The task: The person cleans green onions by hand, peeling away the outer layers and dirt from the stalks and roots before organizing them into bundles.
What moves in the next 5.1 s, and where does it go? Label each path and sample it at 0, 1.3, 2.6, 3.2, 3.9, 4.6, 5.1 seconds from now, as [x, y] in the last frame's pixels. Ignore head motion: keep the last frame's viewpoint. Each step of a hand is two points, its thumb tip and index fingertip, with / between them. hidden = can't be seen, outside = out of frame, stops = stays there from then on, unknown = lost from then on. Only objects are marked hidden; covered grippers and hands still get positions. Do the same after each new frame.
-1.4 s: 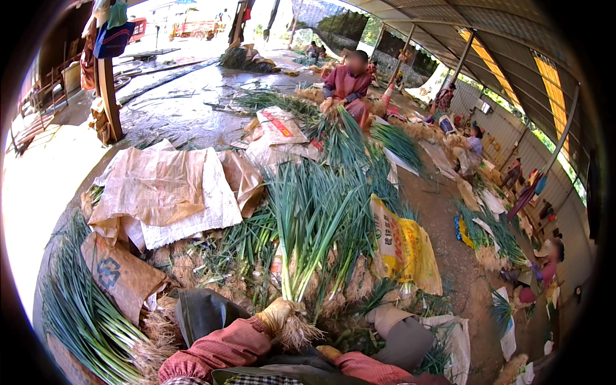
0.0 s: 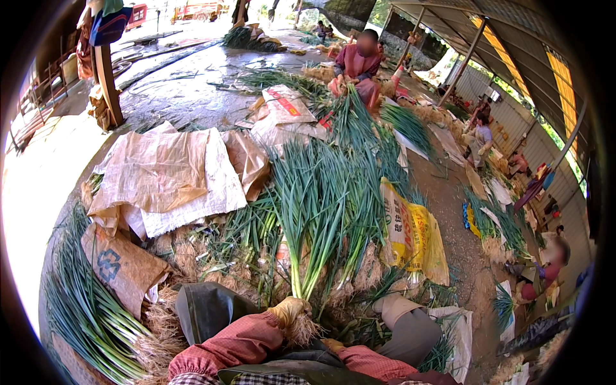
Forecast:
thick bunch of green onions: [304, 245] [304, 238] [296, 250] [292, 242] [300, 252] [288, 213] [305, 243]
left hand: [302, 316]/[310, 311] [301, 305]/[304, 305] [298, 294]/[299, 295] [301, 294]/[302, 291] [298, 294]/[299, 295] [296, 279]/[296, 273] [308, 298]/[309, 297]
right hand: [319, 342]/[315, 344] [320, 344]/[318, 344] [315, 278]/[316, 279] [352, 268]/[362, 262] [305, 311]/[305, 313] [304, 301]/[302, 300] [349, 264]/[352, 267]

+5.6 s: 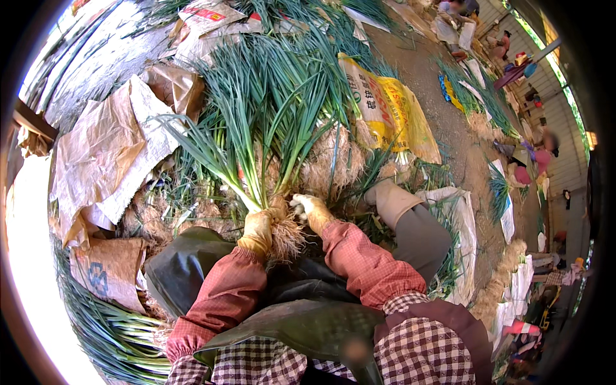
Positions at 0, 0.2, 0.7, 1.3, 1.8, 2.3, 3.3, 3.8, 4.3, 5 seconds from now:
thick bunch of green onions: [243, 164] [240, 169] [255, 156] [266, 145] [260, 149] [235, 173] [259, 150] [259, 150] [247, 147] [249, 147]
left hand: [279, 210]/[278, 211] [276, 216]/[277, 215] [290, 217]/[286, 216] [296, 207]/[290, 208] [301, 202]/[295, 201] [275, 212]/[279, 210] [297, 212]/[305, 211] [295, 213]/[306, 213] [279, 199]/[286, 201] [278, 196]/[285, 205]
right hand: [297, 193]/[296, 199] [297, 185]/[305, 190] [289, 209]/[291, 211] [293, 204]/[293, 203] [305, 191]/[305, 192] [190, 154]/[183, 143] [298, 160]/[285, 175] [289, 183]/[286, 190] [314, 220]/[315, 211] [301, 209]/[299, 202]

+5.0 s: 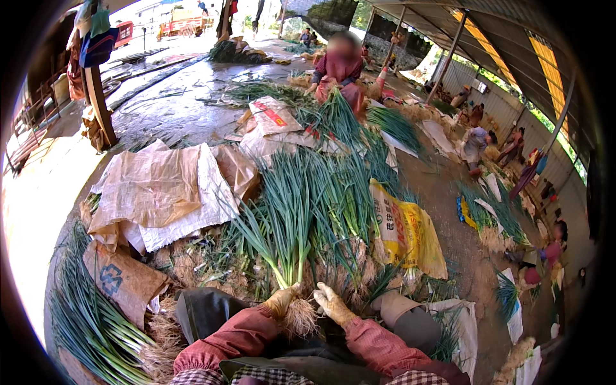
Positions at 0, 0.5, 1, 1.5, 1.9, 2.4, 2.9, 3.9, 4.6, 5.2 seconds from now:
thick bunch of green onions: [287, 241] [287, 246] [301, 240] [356, 231] [304, 234] [291, 265] [139, 239] [82, 369] [93, 353] [93, 353]
left hand: [299, 283]/[303, 292] [295, 289]/[302, 299] [306, 302]/[311, 303] [276, 316]/[283, 323] [271, 295]/[253, 262] [240, 292]/[242, 284] [111, 254]/[110, 247] [115, 383]/[110, 379] [134, 380]/[132, 381] [118, 280]/[96, 269]
right hand: [315, 298]/[315, 293] [296, 304]/[298, 301] [309, 271]/[298, 273] [361, 215]/[358, 219] [303, 236]/[304, 243] [354, 229]/[352, 230] [335, 301]/[335, 306] [329, 313]/[328, 315] [312, 325]/[310, 325] [310, 324]/[310, 322]

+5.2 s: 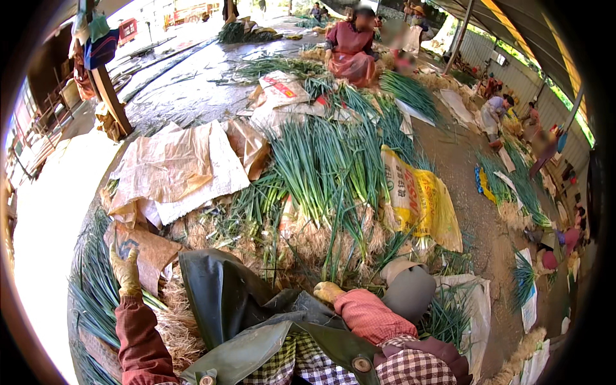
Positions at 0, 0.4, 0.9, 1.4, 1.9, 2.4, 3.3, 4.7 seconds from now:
single green onion: hidden hidden hidden hidden hidden [324, 242] [345, 239] hidden
left hand: [128, 252]/[108, 245] [90, 303]/[72, 307] [100, 302]/[98, 301] [302, 270]/[303, 266] [295, 287]/[294, 285] [296, 279]/[294, 277] [311, 292]/[311, 290] [317, 290]/[316, 288]
right hand: [312, 293]/[313, 291] [326, 291]/[327, 292] [318, 299]/[320, 297] [311, 303]/[314, 301] [314, 309]/[316, 304] [312, 306]/[312, 304] [326, 269]/[327, 272] [359, 195]/[360, 185]

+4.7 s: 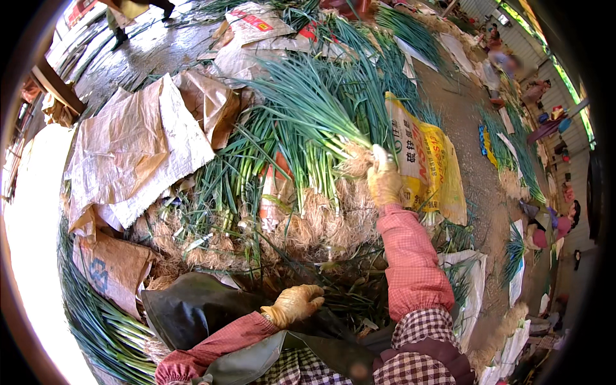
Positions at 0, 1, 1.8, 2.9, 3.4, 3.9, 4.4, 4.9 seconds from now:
small bunch of green onions: [322, 120] [296, 184] [294, 205] [254, 209] [283, 217] [299, 203] [268, 188] [279, 193]
left hand: [323, 300]/[321, 293] [298, 257]/[289, 237] [293, 260]/[296, 249] [288, 254]/[291, 251] [295, 256]/[294, 255] [296, 261]/[298, 252] [284, 251]/[284, 239] [286, 253]/[288, 255]
right hand: [373, 166]/[375, 152] [305, 231]/[307, 232] [318, 235]/[310, 233] [297, 211]/[288, 220] [297, 262]/[296, 268] [307, 247]/[306, 249] [388, 243]/[381, 245] [291, 255]/[292, 256]

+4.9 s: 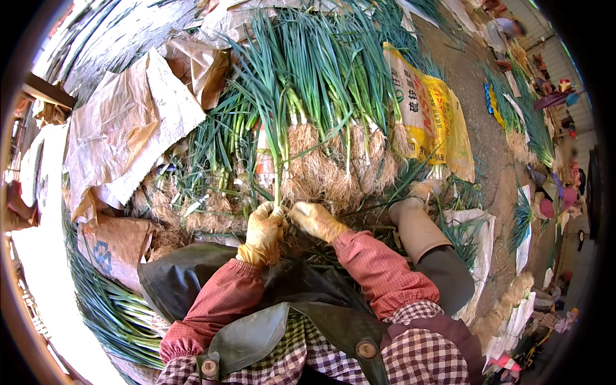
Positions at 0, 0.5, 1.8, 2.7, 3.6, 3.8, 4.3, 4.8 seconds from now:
small bunch of green onions: [273, 144] [289, 144] [229, 152] [281, 161] [261, 154] [271, 158] [276, 166] [262, 165]
single green onion: hidden hidden hidden [317, 131] [323, 144] [325, 144] hidden hidden
left hand: [284, 208]/[287, 210] [295, 211]/[300, 216] [257, 193]/[264, 211] [304, 214]/[305, 215] [277, 196]/[279, 204] [289, 206]/[290, 210] [293, 227]/[290, 219] [285, 220]/[282, 217]
right hand: [291, 210]/[292, 212] [317, 188]/[317, 192] [292, 173]/[304, 171] [325, 177]/[328, 177] [338, 263]/[336, 254] [340, 189]/[348, 189] [290, 188]/[296, 187] [334, 167]/[327, 166]

